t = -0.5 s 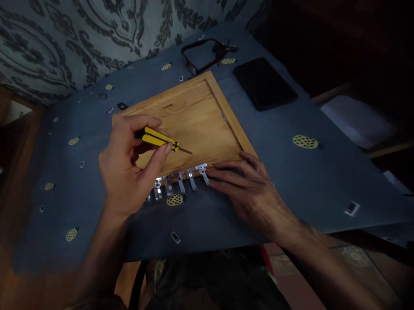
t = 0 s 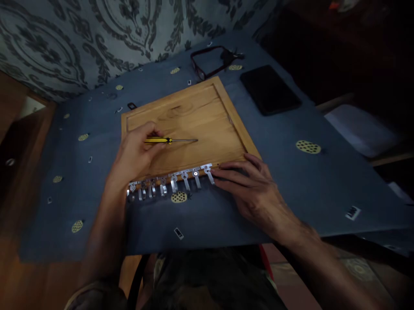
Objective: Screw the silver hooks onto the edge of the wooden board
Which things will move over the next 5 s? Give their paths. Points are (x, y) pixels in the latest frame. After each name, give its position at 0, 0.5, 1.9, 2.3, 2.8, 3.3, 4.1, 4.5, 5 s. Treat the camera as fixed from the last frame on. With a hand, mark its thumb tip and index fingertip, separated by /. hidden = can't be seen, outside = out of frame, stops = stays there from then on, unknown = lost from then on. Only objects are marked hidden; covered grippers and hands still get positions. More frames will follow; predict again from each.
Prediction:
left hand: (166, 144)/(163, 139) (166, 147)/(170, 144) (211, 183)/(209, 169) (211, 184)/(209, 169) (209, 184)/(207, 170) (210, 185)/(206, 171) (164, 152)/(168, 142) (161, 152)/(162, 149) (153, 132)/(143, 130)

